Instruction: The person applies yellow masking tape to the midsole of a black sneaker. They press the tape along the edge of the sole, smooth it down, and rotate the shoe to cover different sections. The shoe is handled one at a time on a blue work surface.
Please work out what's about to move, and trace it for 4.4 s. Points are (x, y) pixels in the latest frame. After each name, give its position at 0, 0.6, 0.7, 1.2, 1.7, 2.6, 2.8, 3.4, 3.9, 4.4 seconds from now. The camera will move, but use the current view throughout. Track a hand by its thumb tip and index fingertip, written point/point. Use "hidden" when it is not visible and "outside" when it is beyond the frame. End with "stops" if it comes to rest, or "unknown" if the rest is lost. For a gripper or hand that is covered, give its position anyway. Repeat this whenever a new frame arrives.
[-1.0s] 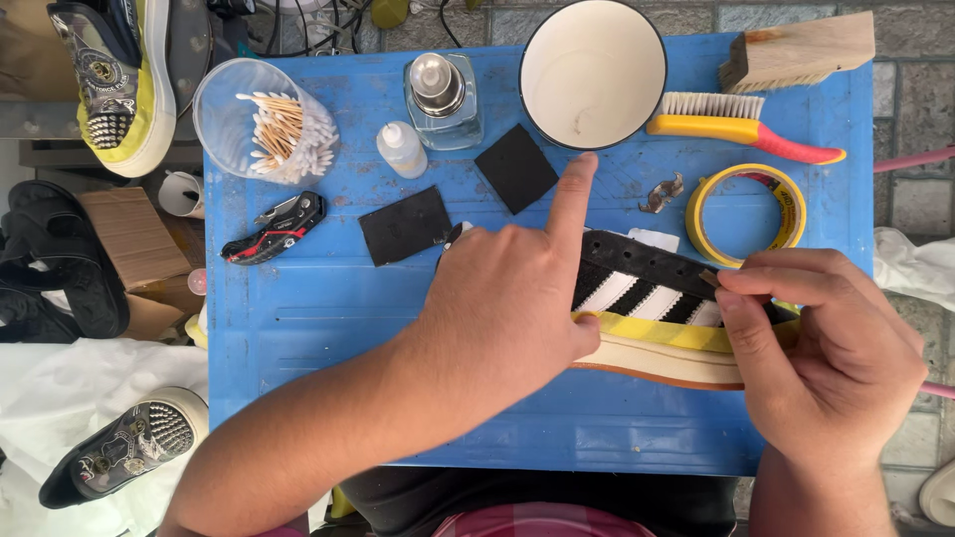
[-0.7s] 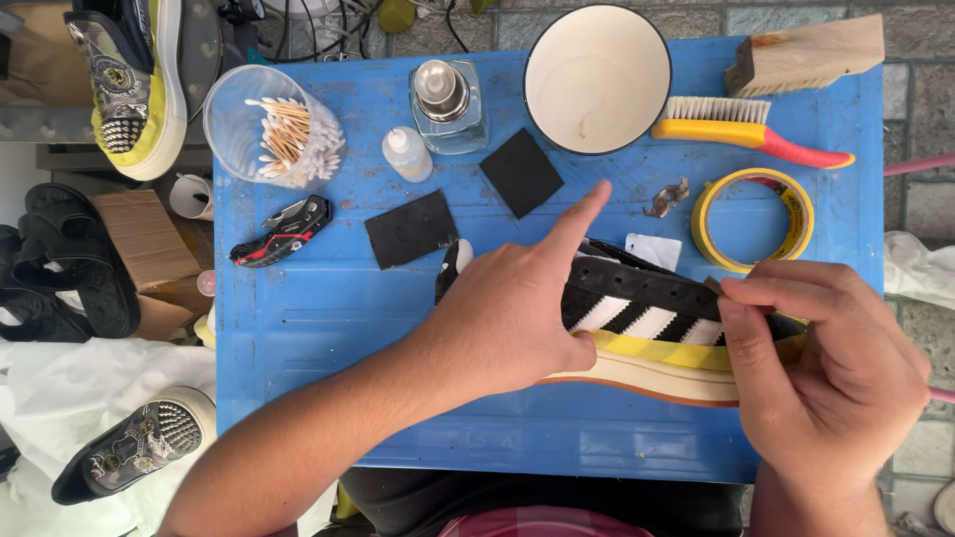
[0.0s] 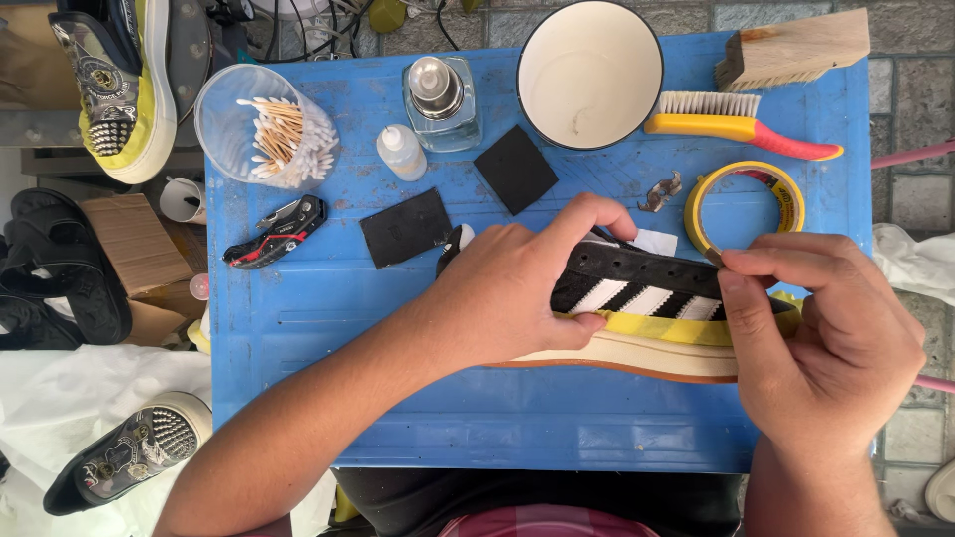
black sneaker with white stripes and yellow tape: (621, 306) (616, 306) (614, 309) (610, 300) (609, 306) (607, 311) (610, 305) (594, 359) (563, 419) (577, 385)
small metal blade: (715, 258) (712, 260) (705, 265) (712, 261) (755, 295) (811, 293) hidden hidden hidden (681, 281)
left hand: (600, 330)/(624, 227) (587, 332)/(633, 219) (592, 330)/(637, 223) (609, 333)/(642, 212) (542, 316)/(547, 211) (483, 377)/(474, 256) (505, 387)/(474, 256) (506, 374)/(499, 269) (598, 405)/(473, 259) (597, 500)/(536, 290)
right hand: (732, 265)/(743, 268) (727, 264)/(739, 270) (724, 266)/(736, 272) (727, 265)/(741, 268) (768, 307)/(790, 291) (833, 347)/(847, 322) (872, 346)/(890, 292) (782, 389)/(758, 361) (740, 490)/(716, 487) (712, 278)/(707, 260)

